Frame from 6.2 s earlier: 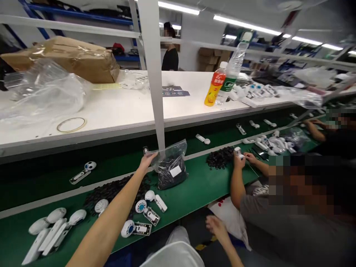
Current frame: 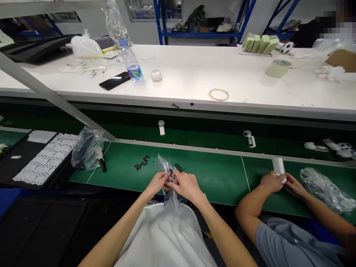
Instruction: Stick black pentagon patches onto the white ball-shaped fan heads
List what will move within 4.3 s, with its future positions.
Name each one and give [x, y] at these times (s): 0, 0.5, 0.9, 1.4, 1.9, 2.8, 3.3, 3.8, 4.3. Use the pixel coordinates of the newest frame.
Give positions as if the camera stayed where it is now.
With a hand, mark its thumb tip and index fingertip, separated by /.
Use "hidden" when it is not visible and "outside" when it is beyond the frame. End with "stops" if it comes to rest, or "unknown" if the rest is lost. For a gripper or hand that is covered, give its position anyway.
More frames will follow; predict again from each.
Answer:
clear zip bag of black patches: [171, 178] [172, 176] [169, 166] [168, 164] [170, 166] [170, 175] [181, 171] [155, 173] [108, 174]
left hand: [174, 175]/[173, 176] [178, 173]/[177, 174] [176, 162]/[176, 163] [172, 163]/[172, 167] [154, 155]/[154, 161] [160, 174]/[155, 183] [179, 167]/[170, 177] [138, 166]/[132, 182] [96, 158]/[94, 168]
right hand: [170, 183]/[174, 180] [170, 176]/[174, 181] [166, 162]/[167, 169] [165, 166]/[169, 174] [192, 162]/[192, 171] [167, 188]/[171, 184] [179, 177]/[182, 171] [164, 192]/[164, 195] [121, 176]/[125, 173]

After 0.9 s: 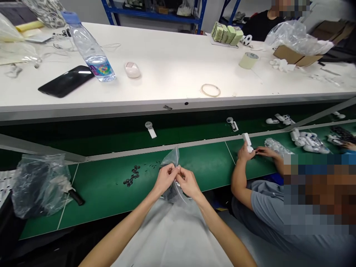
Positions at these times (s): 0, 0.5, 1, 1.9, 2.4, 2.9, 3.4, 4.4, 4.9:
clear zip bag of black patches: [174, 174] [172, 172] [175, 174] [175, 182] [187, 175] [163, 189] [95, 212] [86, 206] [90, 200]
left hand: [180, 167]/[179, 168] [176, 170]/[175, 174] [154, 168]/[154, 174] [166, 186]/[163, 197] [191, 174]/[181, 186] [145, 190]/[142, 211] [69, 199]/[70, 214] [48, 217]/[44, 238] [51, 211]/[50, 234]
right hand: [170, 172]/[172, 178] [170, 175]/[176, 182] [195, 162]/[197, 171] [176, 196]/[178, 190] [185, 180]/[185, 173] [178, 203]/[176, 206] [114, 205]/[118, 199] [143, 180]/[141, 173] [152, 176]/[160, 164]

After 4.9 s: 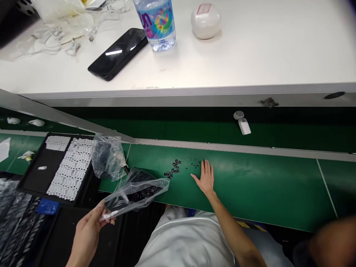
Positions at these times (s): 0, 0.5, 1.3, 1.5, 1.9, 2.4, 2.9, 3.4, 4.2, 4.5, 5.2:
clear zip bag of black patches: [137, 193] [135, 193] [138, 190] [141, 189] [149, 188] [149, 187] [152, 185] [152, 185] [151, 187] [153, 185] [154, 184]
pile of black pentagon patches: hidden hidden hidden hidden hidden hidden [200, 168] [209, 171] [208, 172] [208, 172] [214, 174]
left hand: [106, 202]/[107, 217] [104, 208]/[110, 227] [140, 187]/[143, 204] [159, 180]/[161, 189] [178, 183]/[178, 182] [174, 181]/[174, 181] [179, 180]/[178, 180] [177, 182]/[175, 181] [176, 184]/[173, 185] [178, 183]/[176, 184] [178, 180]/[175, 182]
right hand: [191, 172]/[200, 160] [180, 153]/[180, 146] [172, 152]/[174, 151] [181, 166]/[182, 164] [165, 189]/[160, 180] [166, 183]/[164, 177] [187, 181]/[185, 175] [195, 182]/[192, 176] [176, 185]/[173, 178] [187, 182]/[184, 175] [213, 184]/[210, 177]

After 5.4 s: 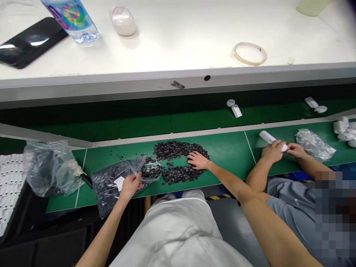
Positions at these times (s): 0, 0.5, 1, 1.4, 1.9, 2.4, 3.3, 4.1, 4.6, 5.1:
clear zip bag of black patches: [117, 184] [121, 180] [121, 179] [123, 179] [130, 174] [131, 175] [133, 173] [128, 178] [113, 186] [115, 186]
pile of black pentagon patches: [181, 161] [190, 161] [197, 159] [196, 158] [198, 155] [196, 153] [192, 154] stops
left hand: [143, 174]/[141, 177] [140, 172]/[137, 179] [139, 174]/[138, 179] [136, 176]/[135, 183] [142, 170]/[136, 183] [137, 169]/[133, 185] [138, 168]/[135, 184] [124, 177]/[125, 189] [138, 175]/[137, 177] [134, 181]/[135, 182]
right hand: [191, 167]/[188, 162] [223, 157]/[221, 152] [197, 181]/[195, 175] [172, 189]/[170, 180] [198, 169]/[197, 161] [286, 135]/[282, 133] [216, 170]/[213, 162] [182, 170]/[181, 164] unknown

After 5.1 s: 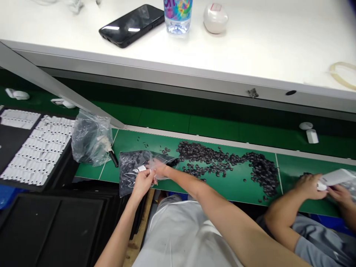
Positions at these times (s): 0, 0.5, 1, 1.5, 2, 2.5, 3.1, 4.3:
pile of black pentagon patches: [214, 159] [209, 160] stops
left hand: [157, 170]/[156, 171] [166, 166]/[165, 166] [163, 165]/[162, 166] [159, 165]/[158, 167] [167, 163]/[165, 165] [165, 164]/[163, 165] [150, 163]/[149, 165] [167, 167]/[165, 167]

